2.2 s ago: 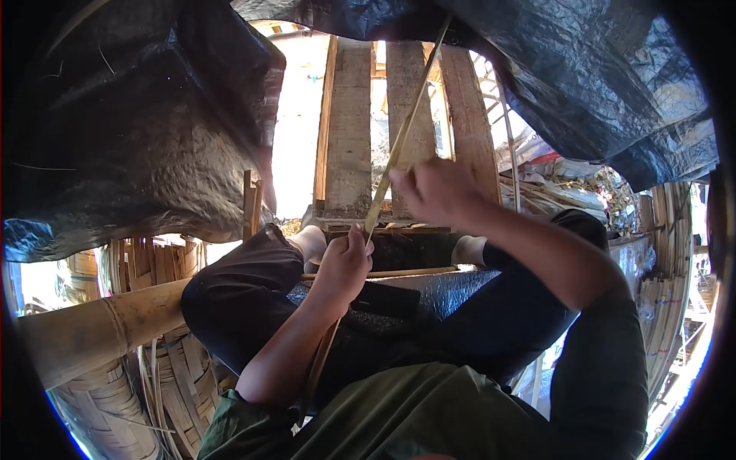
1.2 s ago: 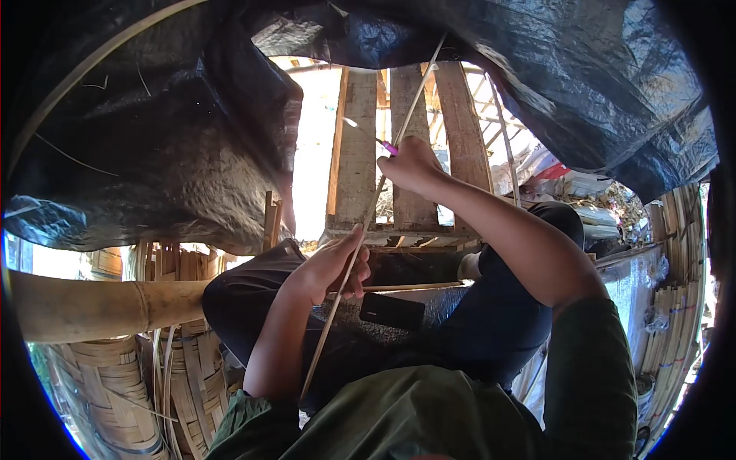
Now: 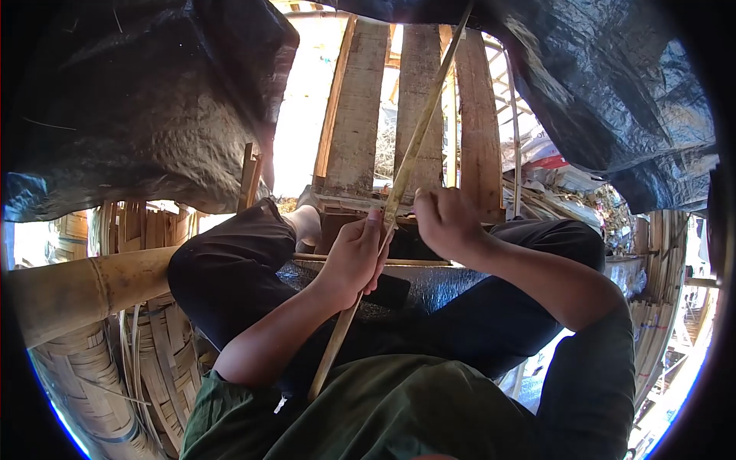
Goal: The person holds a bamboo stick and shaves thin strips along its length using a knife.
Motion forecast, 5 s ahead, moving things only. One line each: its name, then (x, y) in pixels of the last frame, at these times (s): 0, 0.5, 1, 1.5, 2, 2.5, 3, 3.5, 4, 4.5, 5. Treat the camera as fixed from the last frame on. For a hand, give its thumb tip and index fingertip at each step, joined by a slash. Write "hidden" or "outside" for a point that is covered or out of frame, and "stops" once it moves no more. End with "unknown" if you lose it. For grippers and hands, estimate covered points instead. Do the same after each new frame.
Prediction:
long thin bamboo stick: (393, 205) (386, 194) (388, 188) (379, 198) (378, 196) (384, 189) (377, 188) (375, 199) (379, 195) (380, 188) (380, 195)
knife with pink handle: (391, 181) (384, 211) (380, 204) (391, 154) (398, 144) (404, 135) (377, 192) (404, 134) (402, 138) (400, 141) (398, 145)
left hand: (377, 210)/(389, 246) (368, 209)/(377, 243) (367, 206)/(376, 243) (360, 201)/(367, 235) (363, 205)/(368, 236) (365, 208)/(368, 240) (358, 206)/(353, 232) (356, 204)/(359, 244) (360, 206)/(368, 242) (359, 211)/(359, 245) (369, 227)/(364, 231)
right hand: (417, 199)/(426, 213) (405, 196)/(424, 215) (401, 188)/(421, 211) (415, 149)/(428, 172) (419, 145)/(432, 163) (425, 133)/(436, 151) (398, 176)/(417, 192) (426, 130)/(438, 149) (428, 125)/(440, 144) (417, 138)/(429, 158) (418, 137)/(427, 148)

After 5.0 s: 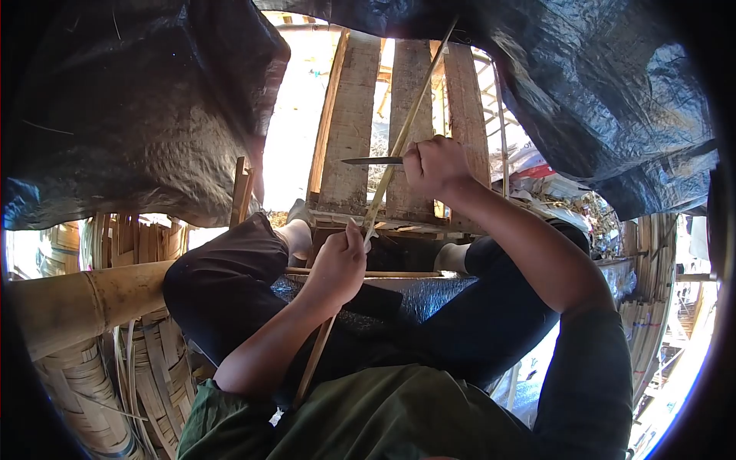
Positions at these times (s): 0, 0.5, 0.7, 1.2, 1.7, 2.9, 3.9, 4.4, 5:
knife with pink handle: (391, 160) (420, 117) (422, 114) (422, 119) (422, 128) (407, 117) (371, 176) (351, 209) (357, 217)
left hand: (364, 241)/(358, 245) (363, 227)/(366, 261) (357, 223)/(362, 258) (354, 222)/(361, 254) (363, 239)/(362, 252) (357, 225)/(351, 262) (347, 223)/(353, 261) (347, 216)/(349, 257) (343, 218)/(347, 259)
right hand: (411, 153)/(419, 162) (431, 119)/(441, 136) (434, 110)/(441, 129) (417, 124)/(425, 146) (421, 158)/(429, 158) (394, 165)/(409, 160) (382, 207)/(400, 224) (378, 208)/(389, 225) (382, 199)/(401, 226)

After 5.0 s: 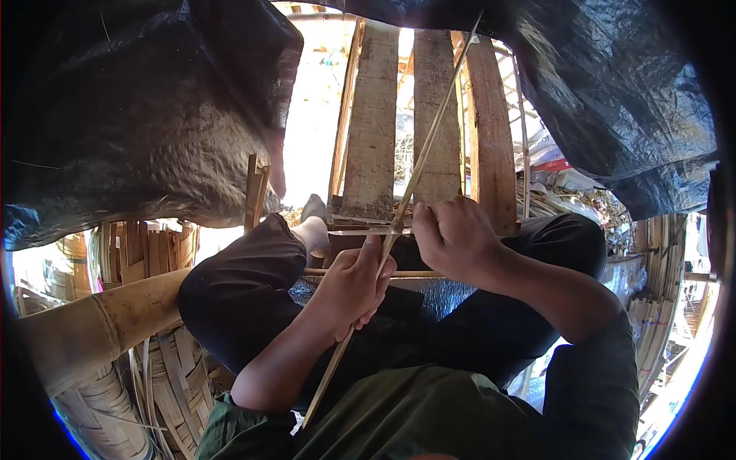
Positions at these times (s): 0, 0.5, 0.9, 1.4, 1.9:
knife with pink handle: (391, 231) (386, 232) (406, 179) (402, 184) (402, 177)
right hand: (418, 212)/(437, 239) (413, 211)/(434, 235) (433, 171)/(449, 194) (427, 176)/(441, 195) (433, 172)/(445, 191)

